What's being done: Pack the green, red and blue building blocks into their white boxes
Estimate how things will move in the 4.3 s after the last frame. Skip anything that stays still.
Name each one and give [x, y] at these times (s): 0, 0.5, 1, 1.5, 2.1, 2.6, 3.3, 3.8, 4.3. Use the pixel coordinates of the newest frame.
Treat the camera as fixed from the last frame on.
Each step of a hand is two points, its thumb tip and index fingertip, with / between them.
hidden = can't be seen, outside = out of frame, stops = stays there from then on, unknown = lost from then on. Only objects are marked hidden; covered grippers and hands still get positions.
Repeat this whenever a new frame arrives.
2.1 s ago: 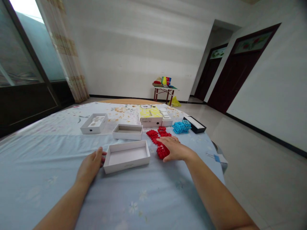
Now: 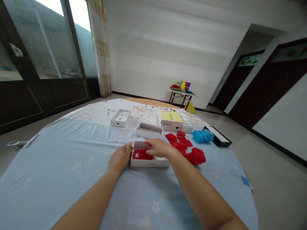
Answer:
stack of red building blocks: hidden hidden hidden [183, 158] [183, 158] [183, 158] [183, 158] [182, 157] [182, 152]
right hand: [147, 154]/[143, 145] [150, 161]/[146, 152] [144, 159]/[145, 151] [141, 156]/[139, 152] [141, 155]/[138, 153] [150, 148]/[146, 147] [182, 160]/[178, 143] [185, 166]/[178, 152] [183, 158]/[177, 144]

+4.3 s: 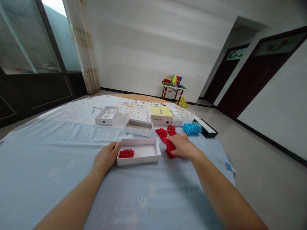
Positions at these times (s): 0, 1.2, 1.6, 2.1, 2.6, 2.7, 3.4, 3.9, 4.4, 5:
stack of red building blocks: [171, 146] [141, 154] [139, 152] stops
stack of red building blocks: [186, 147] [186, 147] [186, 147] [187, 146] [187, 145] [187, 145] [184, 140] [152, 145] [151, 148] [152, 149]
left hand: [121, 144]/[121, 149] [123, 144]/[124, 142] [121, 144]/[124, 143] [121, 144]/[122, 142] [121, 144]/[122, 143] stops
right hand: [172, 152]/[166, 139] [142, 154]/[136, 149] [161, 138]/[156, 132] [184, 155]/[183, 137] [184, 151]/[183, 138] [184, 151]/[184, 138] [181, 145]/[183, 132] [153, 154]/[147, 140] [152, 153]/[146, 143] [157, 156]/[145, 144]

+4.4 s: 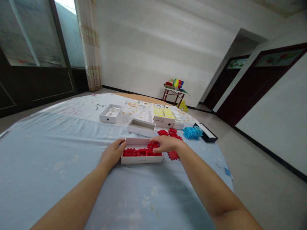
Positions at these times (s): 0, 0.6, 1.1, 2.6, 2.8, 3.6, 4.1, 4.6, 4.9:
stack of red building blocks: [185, 153] [185, 153] [185, 153] [185, 153] [185, 153] [185, 150] [178, 144] [145, 146] [131, 149]
right hand: [155, 153]/[149, 143] [160, 156]/[148, 144] [158, 157]/[148, 150] [178, 137]/[175, 134] [186, 142]/[185, 137] [183, 154]/[182, 141] [176, 151]/[175, 135] [147, 154]/[138, 139] [135, 156]/[122, 143]

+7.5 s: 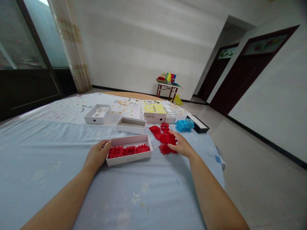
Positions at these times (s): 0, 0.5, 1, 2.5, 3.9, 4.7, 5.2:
stack of red building blocks: [169, 139] [135, 146] [131, 148] stops
stack of red building blocks: hidden hidden hidden [171, 149] [174, 146] [164, 148] [160, 149]
right hand: [169, 145]/[168, 132] [136, 154]/[128, 141] [133, 156]/[123, 145] [133, 146]/[129, 139] [172, 152]/[171, 139] [164, 156]/[160, 143] [160, 158]/[156, 143]

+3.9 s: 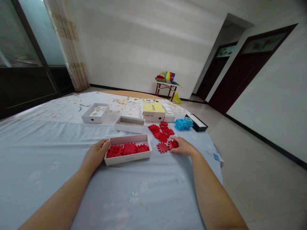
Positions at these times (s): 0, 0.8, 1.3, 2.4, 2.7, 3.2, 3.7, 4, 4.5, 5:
stack of red building blocks: [173, 145] [163, 147] [159, 148] hidden hidden [158, 152] [160, 143] [145, 141] [143, 145] [144, 148]
left hand: [110, 142]/[112, 144] [110, 142]/[113, 143] [110, 142]/[113, 144] [120, 145]/[123, 144] [112, 139]/[116, 138] [102, 138]/[108, 140] [104, 139]/[110, 141] [104, 140]/[110, 141] [106, 140]/[112, 141] [110, 141]/[114, 140]
right hand: [171, 151]/[170, 138] [163, 155]/[159, 142] [159, 156]/[155, 142] [141, 149]/[136, 144] [139, 150]/[133, 147] [158, 148]/[156, 138] [161, 150]/[158, 137] [149, 149]/[142, 135] [145, 153]/[139, 141] [144, 147]/[141, 144]

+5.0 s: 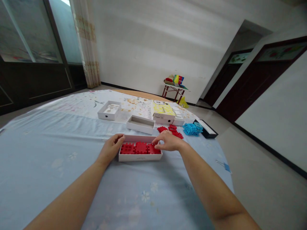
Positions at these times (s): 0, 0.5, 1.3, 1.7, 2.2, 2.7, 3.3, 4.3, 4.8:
stack of red building blocks: [162, 129] [162, 129] [163, 129] [164, 130] [164, 131] [163, 131] [167, 138] [168, 151] [171, 144]
right hand: [156, 147]/[153, 144] [164, 137]/[162, 134] [162, 129]/[163, 127] [163, 131]/[165, 129] [163, 131]/[166, 127] [162, 135]/[164, 129] [166, 143]/[165, 134] [168, 160]/[166, 148] [173, 145]/[169, 143]

